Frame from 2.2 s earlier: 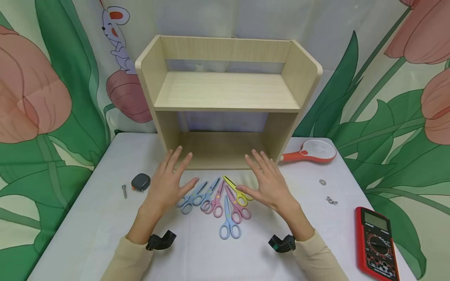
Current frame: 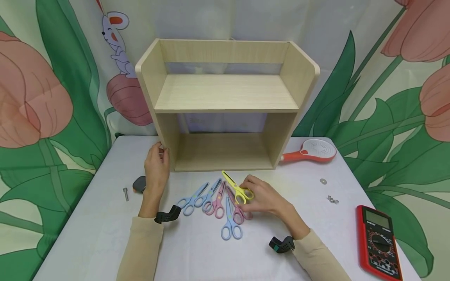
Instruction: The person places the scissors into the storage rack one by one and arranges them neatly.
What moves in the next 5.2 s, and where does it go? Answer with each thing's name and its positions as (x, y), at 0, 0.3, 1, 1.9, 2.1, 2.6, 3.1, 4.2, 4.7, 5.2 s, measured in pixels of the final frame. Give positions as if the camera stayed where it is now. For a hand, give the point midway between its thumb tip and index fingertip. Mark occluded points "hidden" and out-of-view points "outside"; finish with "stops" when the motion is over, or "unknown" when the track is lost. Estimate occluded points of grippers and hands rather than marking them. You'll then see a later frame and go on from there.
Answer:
yellow scissors: (238, 190) (217, 167) (177, 97) (169, 96) stops
light blue scissors: (209, 196) (209, 196) (209, 196) (209, 196) (209, 196) (210, 195) (213, 193) (200, 102) (192, 94) (193, 95)
right hand: (241, 200) (220, 177) (176, 104) (188, 150) (199, 175) (212, 200) (215, 197) (200, 111) (192, 98) (189, 136)

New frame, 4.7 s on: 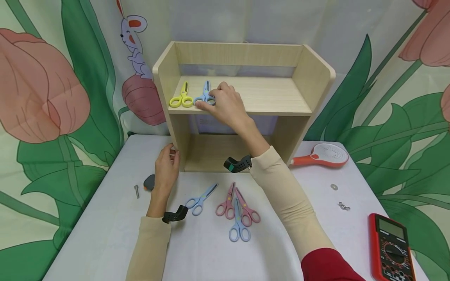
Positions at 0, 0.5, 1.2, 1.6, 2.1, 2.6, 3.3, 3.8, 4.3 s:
light blue scissors: (200, 201) (200, 201) (202, 197) (205, 194) (206, 193) (207, 172) (233, 104) (228, 95) (228, 96)
right hand: (205, 99) (201, 136) (203, 202) (206, 203) (210, 202) (209, 182) (233, 110) (227, 100) (229, 111)

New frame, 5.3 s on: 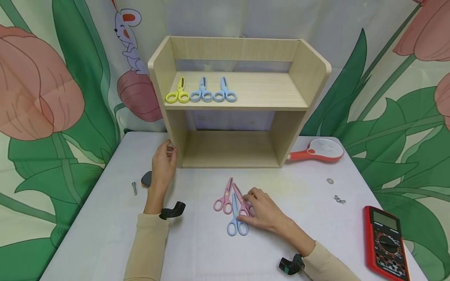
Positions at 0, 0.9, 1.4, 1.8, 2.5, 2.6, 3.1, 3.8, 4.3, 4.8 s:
pink scissors: (243, 204) (246, 190) (255, 124) (254, 96) (246, 92) stops
pink scissors: (225, 199) (225, 199) (225, 199) (225, 199) (225, 199) (225, 199) (225, 199) (225, 198) (224, 194) (222, 177)
right hand: (242, 209) (249, 200) (255, 134) (255, 103) (246, 95) (246, 94) (240, 132) (226, 206) (226, 203) (226, 188)

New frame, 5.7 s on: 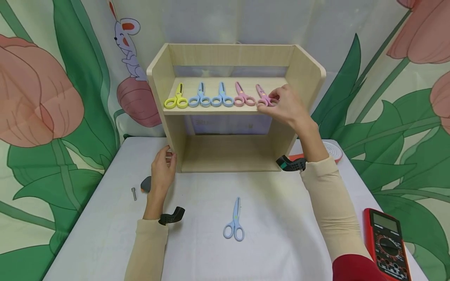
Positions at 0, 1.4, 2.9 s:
light blue scissors: (235, 222) (235, 221) (289, 110)
right hand: (267, 103) (234, 217) (289, 117)

